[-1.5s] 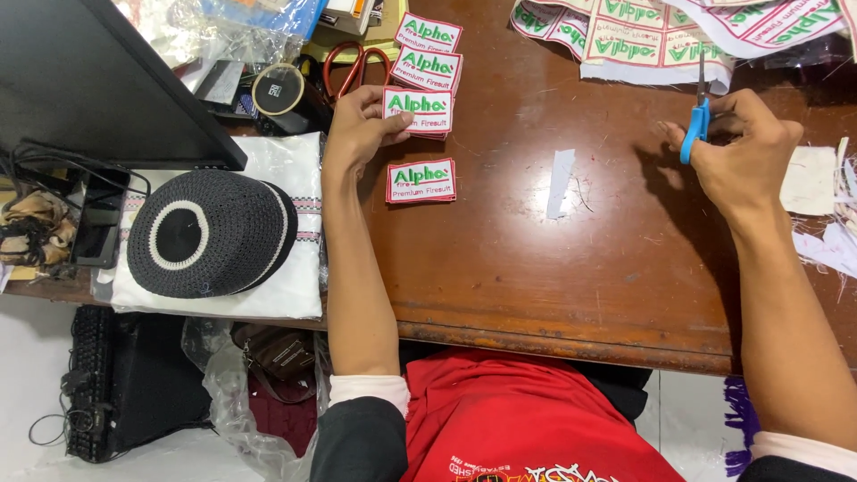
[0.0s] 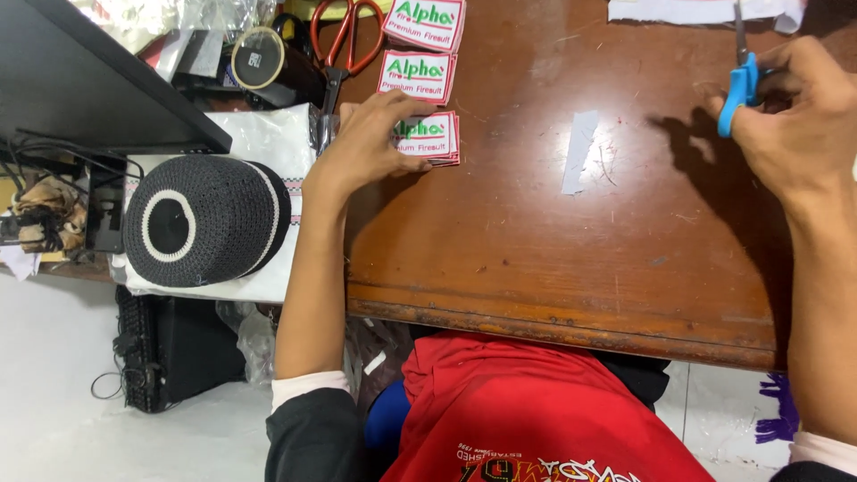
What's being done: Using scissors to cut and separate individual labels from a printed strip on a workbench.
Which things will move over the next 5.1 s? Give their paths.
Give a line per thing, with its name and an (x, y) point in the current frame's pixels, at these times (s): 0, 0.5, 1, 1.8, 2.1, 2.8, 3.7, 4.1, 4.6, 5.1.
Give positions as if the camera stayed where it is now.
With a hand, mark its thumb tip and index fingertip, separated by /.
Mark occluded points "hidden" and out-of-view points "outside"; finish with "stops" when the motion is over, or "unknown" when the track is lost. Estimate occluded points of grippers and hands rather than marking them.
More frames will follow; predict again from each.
blue-handled scissors: (742, 78) (739, 80) (735, 81) (735, 81) (729, 84) (733, 84) (730, 86) (725, 90) (650, 137) (656, 134)
stack of red-bordered Alpha labels: (424, 137) (420, 134) (418, 134) (414, 125) (415, 129) (389, 131) (368, 152) stops
single red-bordered Alpha label: hidden hidden hidden hidden hidden (442, 146) (440, 137) (468, 120) (570, 196) (575, 184)
left hand: (422, 169)/(431, 111) (432, 173)/(433, 110) (435, 170)/(433, 111) (429, 156)/(432, 110) (429, 160)/(431, 116) (406, 156)/(387, 109) (455, 136)/(448, 136) (461, 114)/(460, 106) (593, 162)/(595, 152) (582, 128)/(594, 133)
right hand: (702, 92)/(757, 76) (696, 89)/(748, 73) (691, 91)/(745, 72) (690, 90)/(745, 70) (692, 102)/(741, 78) (691, 94)/(742, 74) (691, 96)/(743, 87) (674, 105)/(730, 82) (601, 170)/(632, 146) (608, 164)/(650, 139)

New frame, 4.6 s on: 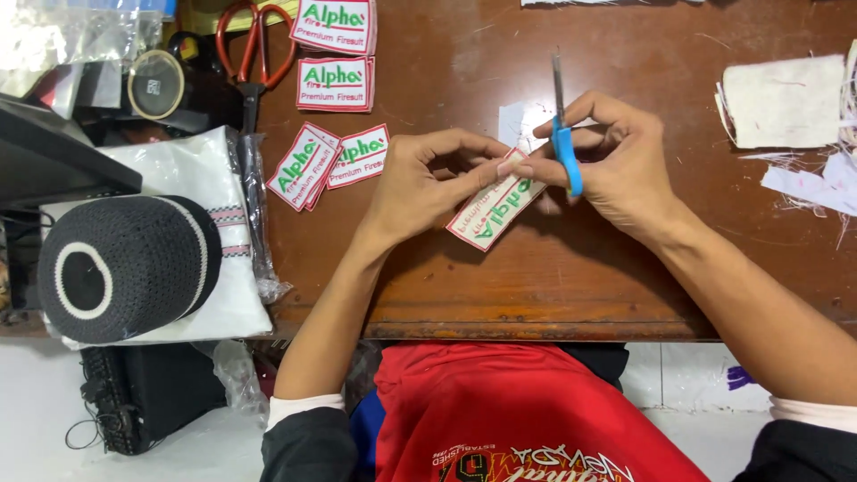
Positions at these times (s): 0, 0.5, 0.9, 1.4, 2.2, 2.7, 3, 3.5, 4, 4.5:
blue-handled scissors: (562, 134) (568, 131) (564, 131) (558, 136) (555, 139) (558, 136) (572, 129) (596, 112) (622, 85) (664, 63)
single red-bordered Alpha label: (494, 202) (499, 189) (497, 191) (497, 193) (500, 198) (500, 195) (505, 190) (501, 188) (500, 152) (505, 152)
left hand: (507, 169)/(510, 156) (492, 134)/(508, 136) (501, 145)/(505, 147) (499, 149)/(503, 149) (505, 158)/(502, 159) (502, 146)/(500, 150) (498, 139)/(483, 168) (513, 177)/(528, 130) (500, 143)/(496, 128) (503, 145)/(496, 132)
right hand: (520, 174)/(548, 145) (527, 166)/(564, 135) (522, 168)/(557, 140) (521, 170)/(551, 142) (519, 175)/(544, 145) (520, 171)/(547, 145) (532, 168)/(568, 136) (539, 153)/(570, 114) (558, 116)/(588, 102) (589, 88)/(641, 71)

